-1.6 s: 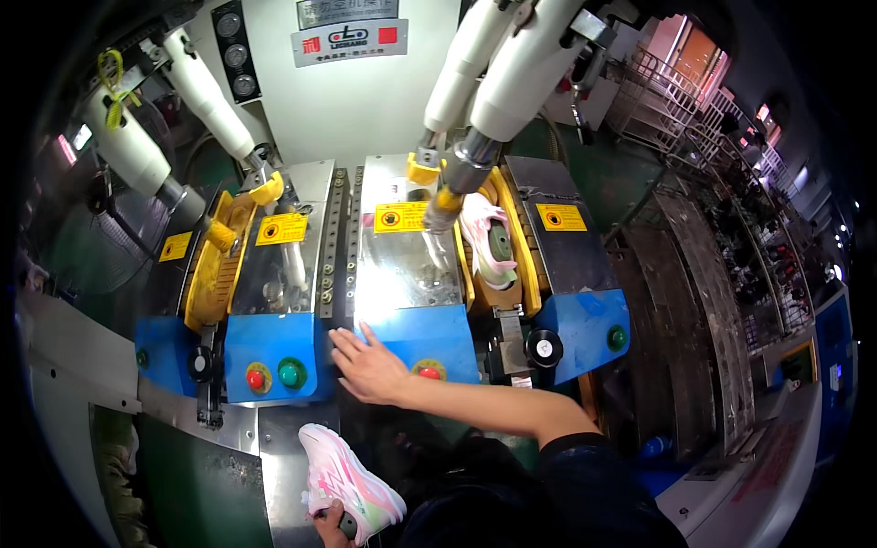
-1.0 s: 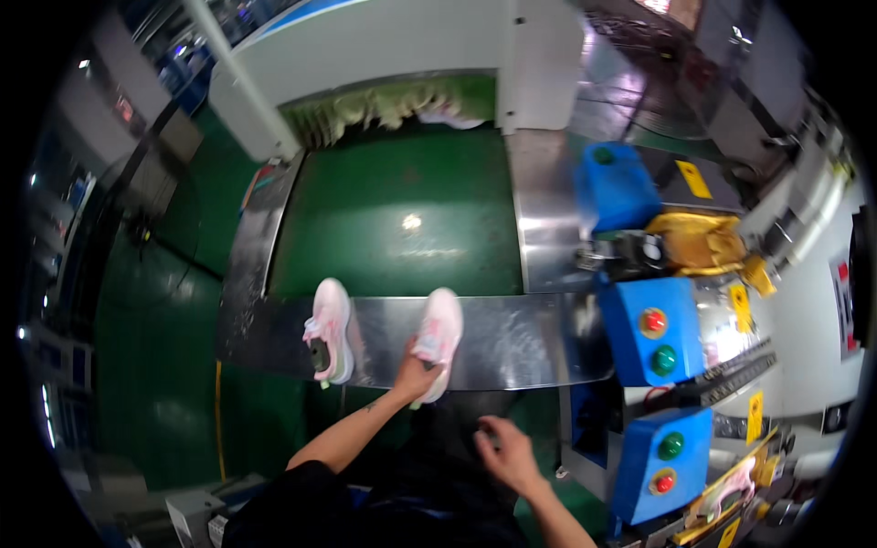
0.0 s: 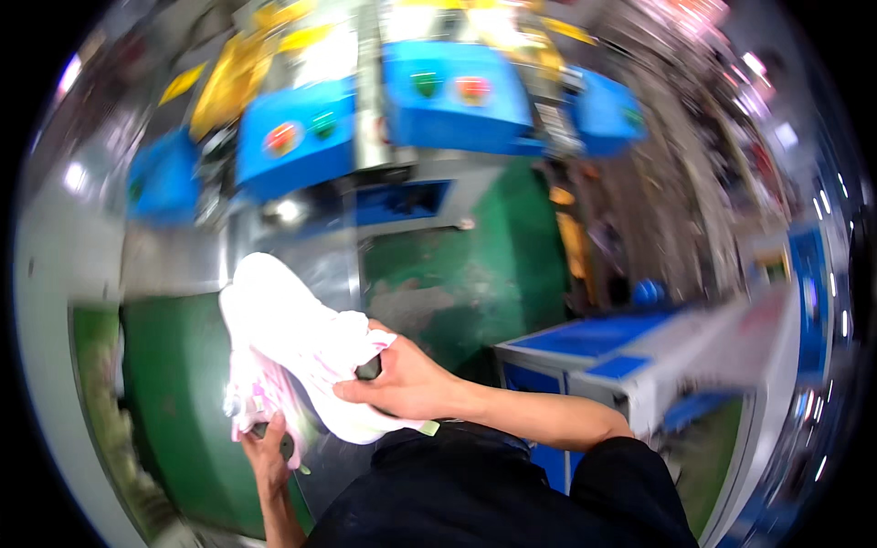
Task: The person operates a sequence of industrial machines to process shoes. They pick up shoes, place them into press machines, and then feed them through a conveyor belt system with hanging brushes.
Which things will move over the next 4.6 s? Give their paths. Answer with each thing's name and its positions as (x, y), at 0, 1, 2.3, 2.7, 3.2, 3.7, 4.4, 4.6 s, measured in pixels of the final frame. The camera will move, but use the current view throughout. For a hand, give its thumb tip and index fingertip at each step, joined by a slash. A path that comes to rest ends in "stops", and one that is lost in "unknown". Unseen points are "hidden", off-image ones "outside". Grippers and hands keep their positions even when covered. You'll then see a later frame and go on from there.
pink and white sneaker: (322, 349) (637, 512) hidden hidden hidden hidden hidden hidden
pink and white sneaker: (260, 386) (663, 458) hidden hidden hidden hidden hidden hidden
pink and white sneaker: (121, 372) (121, 372) (121, 372) (119, 342) (237, 453) (217, 404) (232, 137) (212, 102)
left hand: (279, 421)/(257, 399) (648, 461)/(661, 433) (272, 479)/(261, 484) (273, 487)/(260, 490) (251, 463)/(255, 461) (251, 441)/(244, 385) (313, 268)/(299, 266) (318, 279)/(299, 274)
right hand: (339, 388)/(336, 338) (643, 520)/(655, 521) (189, 407)/(172, 402) (117, 354)/(103, 345) (246, 446)/(238, 408) (311, 449)/(266, 391) (277, 160)/(297, 138) (243, 96)/(259, 94)

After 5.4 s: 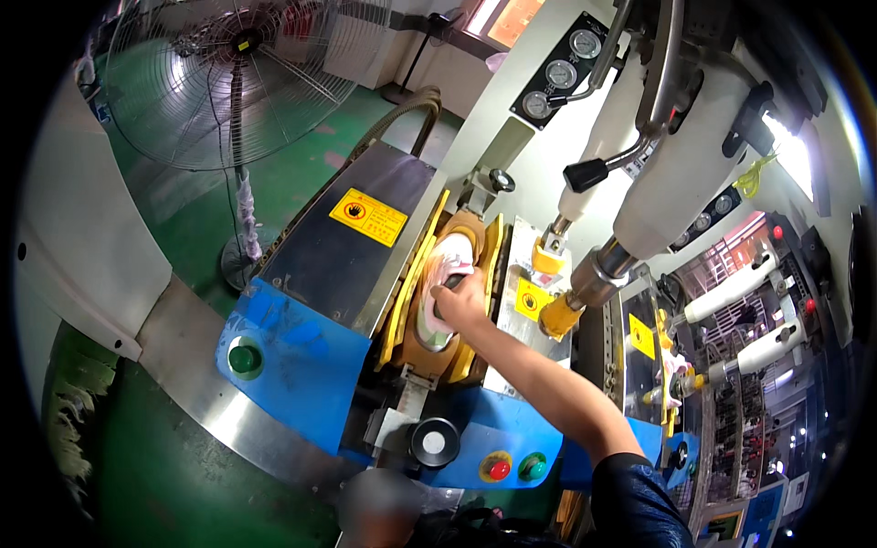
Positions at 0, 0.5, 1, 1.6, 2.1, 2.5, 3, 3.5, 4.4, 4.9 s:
pink and white sneaker: (673, 379) (673, 379) (673, 379) (673, 379) (673, 379) (645, 386) (645, 387) outside outside outside
pink and white sneaker: (445, 288) (468, 286) stops
left hand: (406, 514)/(393, 504) (392, 510)/(377, 494) (421, 510)/(410, 500) (425, 542)/(418, 532) (419, 533)/(420, 524) (435, 543)/(428, 535) (452, 547)/(449, 539) outside outside outside
right hand: (436, 286)/(466, 274) (439, 330)/(458, 299) (490, 509)/(506, 472) outside outside (637, 392)/(646, 383) (649, 385)/(651, 371) outside outside outside

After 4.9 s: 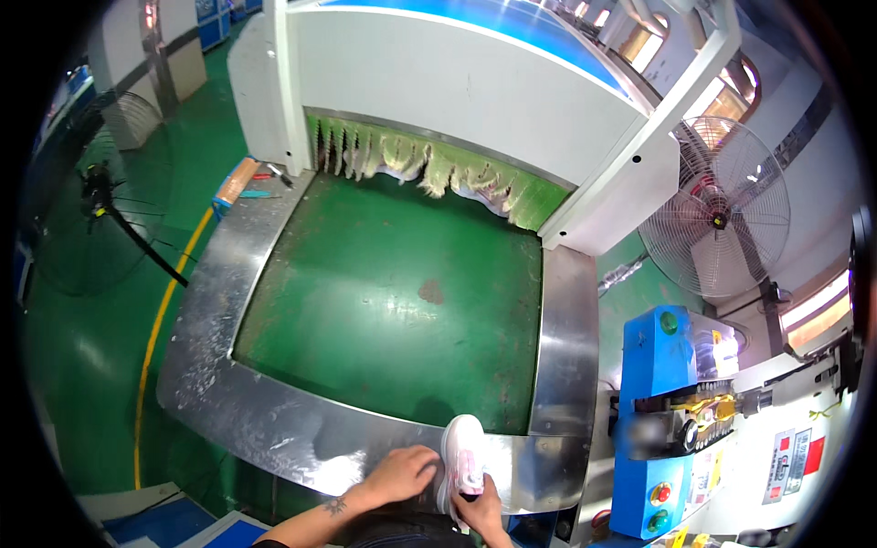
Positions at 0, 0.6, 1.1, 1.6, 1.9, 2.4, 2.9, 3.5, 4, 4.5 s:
pink and white sneaker: (480, 195) (482, 199) (462, 219) (466, 429) (483, 461) (552, 532) (574, 534) (582, 544) outside (642, 520)
left hand: (432, 470)/(434, 456) (362, 346)/(357, 325) (361, 343)/(356, 319) (445, 389)/(447, 413) (442, 447)/(480, 438) (510, 529)/(541, 504) (569, 532)/(577, 512) outside/(597, 540) (577, 515)/(571, 497) (669, 429)/(678, 394)
right hand: (449, 494)/(479, 474) (492, 223)/(506, 201) (472, 240)/(489, 222) (474, 477)/(480, 437) (443, 530)/(500, 494) outside outside outside/(570, 541) outside outside

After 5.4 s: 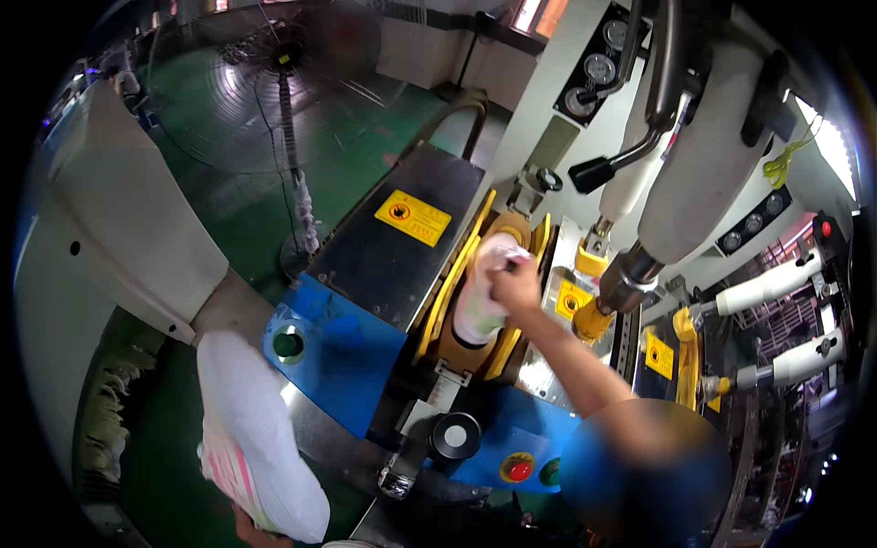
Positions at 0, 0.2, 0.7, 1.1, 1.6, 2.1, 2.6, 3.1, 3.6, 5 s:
pink and white sneaker: (258, 436) (276, 484) (308, 491) outside outside outside outside hidden hidden hidden
pink and white sneaker: (488, 288) (482, 291) (481, 308) (481, 308) (481, 308) hidden hidden hidden hidden hidden
left hand: (242, 497)/(241, 472) (271, 528)/(261, 511) outside/(301, 534) outside outside outside outside unknown
right hand: (490, 272)/(509, 264) (473, 283)/(503, 270) (505, 429)/(524, 379) outside/(502, 516) outside outside outside unknown

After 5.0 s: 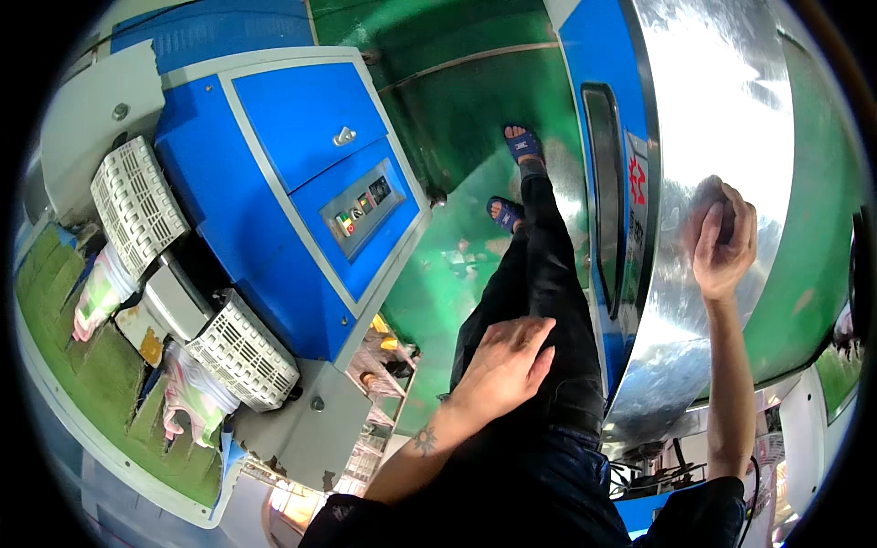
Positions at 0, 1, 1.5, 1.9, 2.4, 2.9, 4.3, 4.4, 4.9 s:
pink and white sneaker: hidden hidden hidden hidden hidden (834, 245) (468, 512) (477, 506) (481, 511)
left hand: (551, 352)/(551, 320) (603, 370)/(615, 345) (663, 345)/(673, 325) (765, 184)/(779, 165) (781, 127)/(794, 113) (786, 119)/(797, 109) (497, 488)/(508, 483) (501, 481)/(511, 477) (524, 468)/(530, 461)
right hand: (719, 208)/(724, 185) (677, 180)/(690, 159) (645, 208)/(665, 194) (677, 285)/(688, 281) unknown

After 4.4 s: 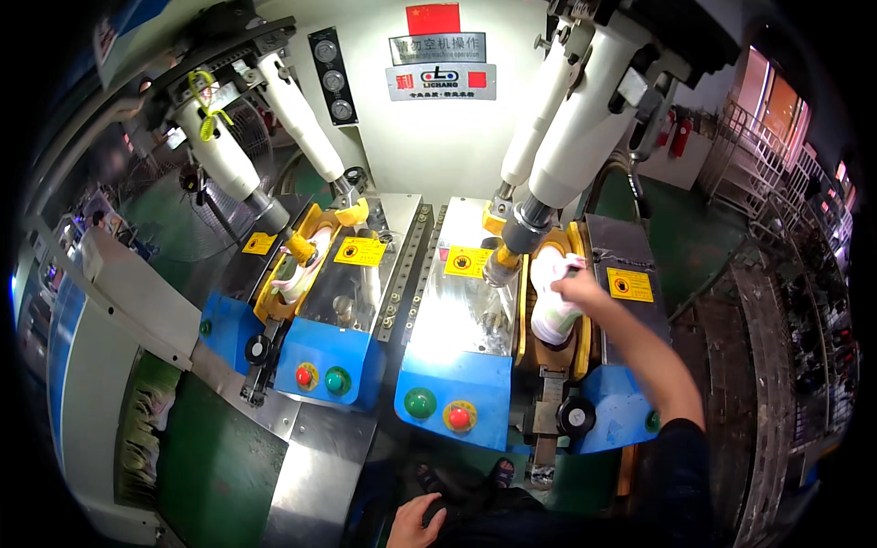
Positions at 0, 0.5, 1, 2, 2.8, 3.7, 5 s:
pink and white sneaker: (302, 267) (302, 267) (302, 267) (302, 267) (302, 267) (302, 267) (218, 345)
pink and white sneaker: (161, 419) (161, 419) (161, 419) (161, 419) (169, 411) (201, 496) (280, 303)
left hand: (439, 511)/(434, 496) (420, 495)/(420, 484) (399, 485)/(401, 475) (339, 531)/(334, 520) (238, 533)/(227, 533) (219, 523)/(227, 492) (196, 385)/(204, 371)
right hand: (552, 284)/(557, 276) (539, 309)/(565, 291) (477, 352)/(497, 315) (332, 521)/(328, 511) (163, 403)/(160, 383) (241, 545)/(231, 491) (297, 292)/(307, 293)

